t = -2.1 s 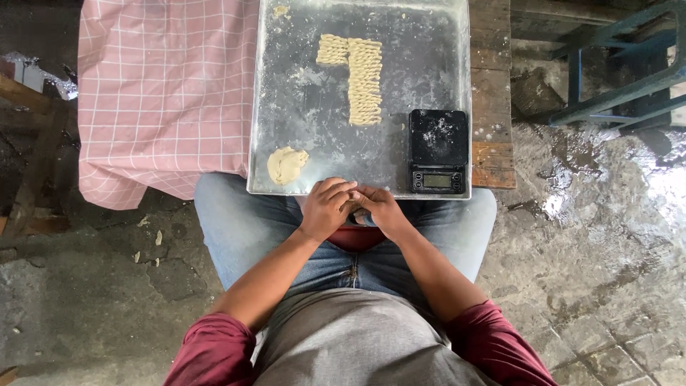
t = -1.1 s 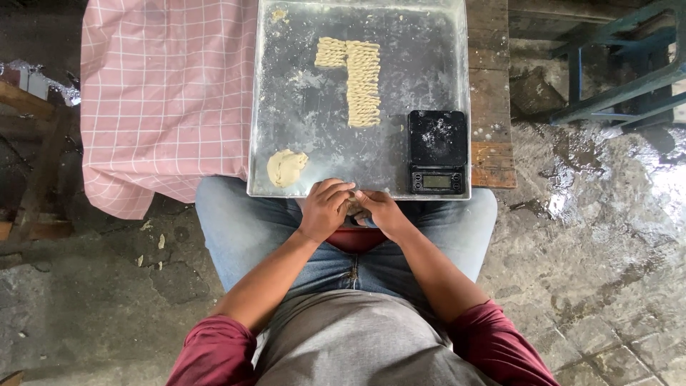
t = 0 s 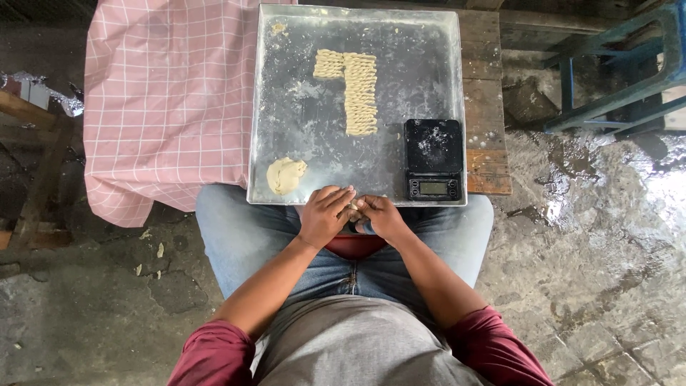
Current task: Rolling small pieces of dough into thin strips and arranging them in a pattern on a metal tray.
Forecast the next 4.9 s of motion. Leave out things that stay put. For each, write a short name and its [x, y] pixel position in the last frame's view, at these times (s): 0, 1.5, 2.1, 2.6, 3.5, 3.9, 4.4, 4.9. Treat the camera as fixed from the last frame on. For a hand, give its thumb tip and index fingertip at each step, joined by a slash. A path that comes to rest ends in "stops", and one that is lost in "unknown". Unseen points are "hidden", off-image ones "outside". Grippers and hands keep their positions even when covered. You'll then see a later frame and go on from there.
left hand: [356, 207]/[355, 192] [283, 142]/[262, 125] [268, 138]/[249, 121] [268, 137]/[251, 122] [265, 133]/[247, 118] [258, 129]/[255, 133] stops
right hand: [356, 200]/[350, 210] [338, 174]/[333, 154] [295, 121]/[295, 94] [321, 174]/[318, 147] [328, 182]/[326, 154] [327, 179]/[324, 151] [297, 119]/[301, 93] [319, 166]/[323, 136]

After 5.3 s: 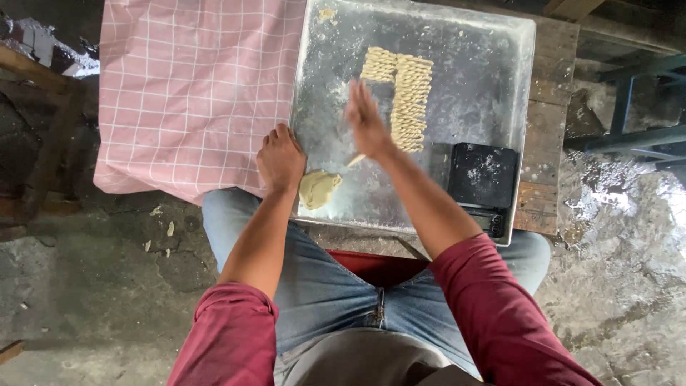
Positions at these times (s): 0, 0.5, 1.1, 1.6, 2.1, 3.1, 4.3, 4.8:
small piece of dough: [356, 160] hidden hidden hidden hidden hidden [347, 130] [365, 150]
right hand: [345, 105]/[347, 80] [351, 174]/[350, 147] [335, 135]/[342, 107] [330, 131]/[340, 101] [336, 143]/[343, 113] [333, 120]/[342, 90] [334, 142]/[343, 111] [359, 182]/[361, 156]

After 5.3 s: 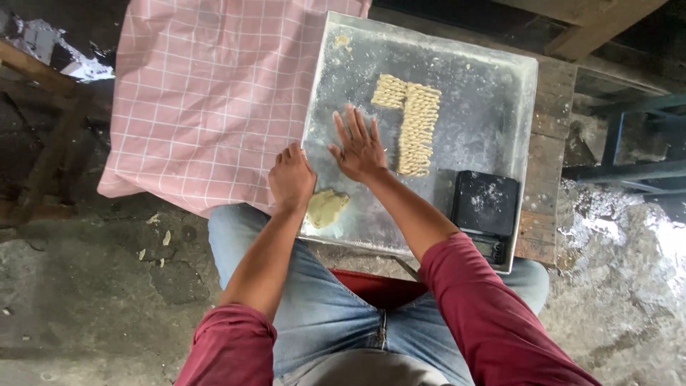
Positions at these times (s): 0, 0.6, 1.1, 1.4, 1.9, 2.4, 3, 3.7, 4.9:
small piece of dough: hidden hidden hidden [354, 145] hidden hidden [379, 193] hidden hidden
left hand: [303, 153]/[299, 157] [302, 152]/[299, 156] [301, 152]/[300, 157] [304, 152]/[298, 153] [361, 159]/[357, 131] [371, 199]/[367, 168] [372, 231]/[373, 202] [382, 227]/[374, 201] [376, 250]/[372, 221]
right hand: [328, 146]/[335, 114] [334, 149]/[341, 121] [340, 164]/[350, 134] [348, 107]/[354, 77] [360, 155]/[358, 127] [374, 182]/[370, 162] [385, 213]/[383, 190] [385, 211]/[382, 187] [382, 235]/[380, 212]

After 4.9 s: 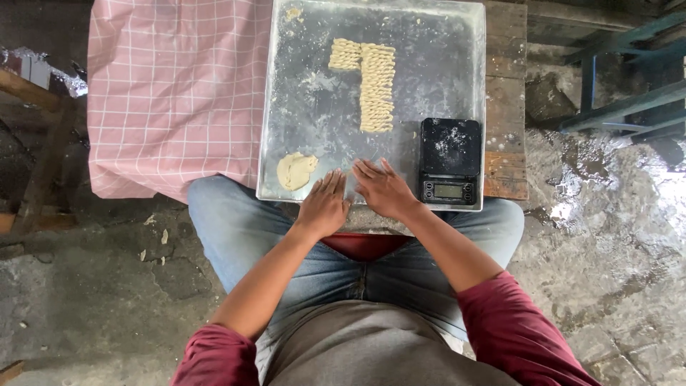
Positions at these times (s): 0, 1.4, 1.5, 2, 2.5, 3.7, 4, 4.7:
small piece of dough: hidden [348, 185] [349, 184] [366, 170] [363, 165] [367, 165] [369, 165] [372, 167]
left hand: [349, 201]/[344, 177] [331, 194]/[327, 192] [330, 192]/[327, 192] [343, 171]/[344, 168] [360, 184]/[356, 161] [356, 184]/[353, 162] [371, 186]/[369, 159] [372, 189]/[365, 166]
right hand: [355, 189]/[352, 168] [366, 180]/[368, 180] [367, 179]/[369, 180] [388, 171]/[385, 168] [365, 185]/[368, 158] [370, 188]/[379, 160] [373, 184]/[376, 159] [377, 191]/[380, 168]

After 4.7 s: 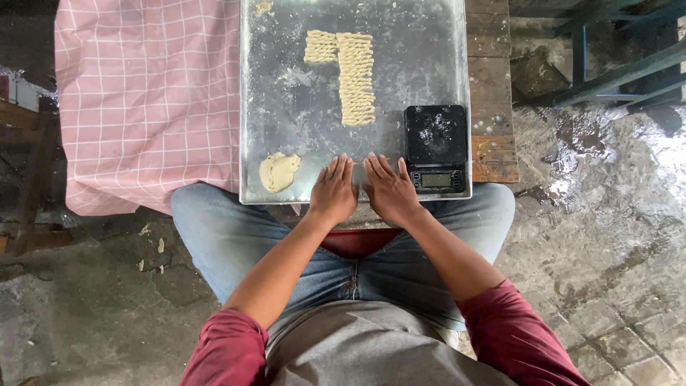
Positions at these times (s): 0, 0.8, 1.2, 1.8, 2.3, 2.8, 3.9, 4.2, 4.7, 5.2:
small piece of dough: [357, 163] [363, 163] [363, 165] [363, 164] [362, 163] [358, 163] [355, 166] [358, 171] [356, 177] [355, 178]
left hand: [358, 185]/[350, 162] [357, 189]/[353, 163] [358, 191]/[353, 166] [359, 186]/[350, 162] [353, 177]/[344, 153] [330, 171]/[326, 172] [344, 169]/[351, 184] [354, 164]/[355, 163] [349, 170]/[351, 169] [345, 180]/[344, 171]
right hand: [363, 187]/[365, 163] [365, 187]/[372, 162] [365, 191]/[373, 165] [369, 182]/[377, 159] [379, 175]/[382, 152] [388, 165]/[390, 166] [355, 177]/[358, 175] [364, 183]/[364, 181] [364, 181]/[364, 178] [370, 181]/[363, 177]

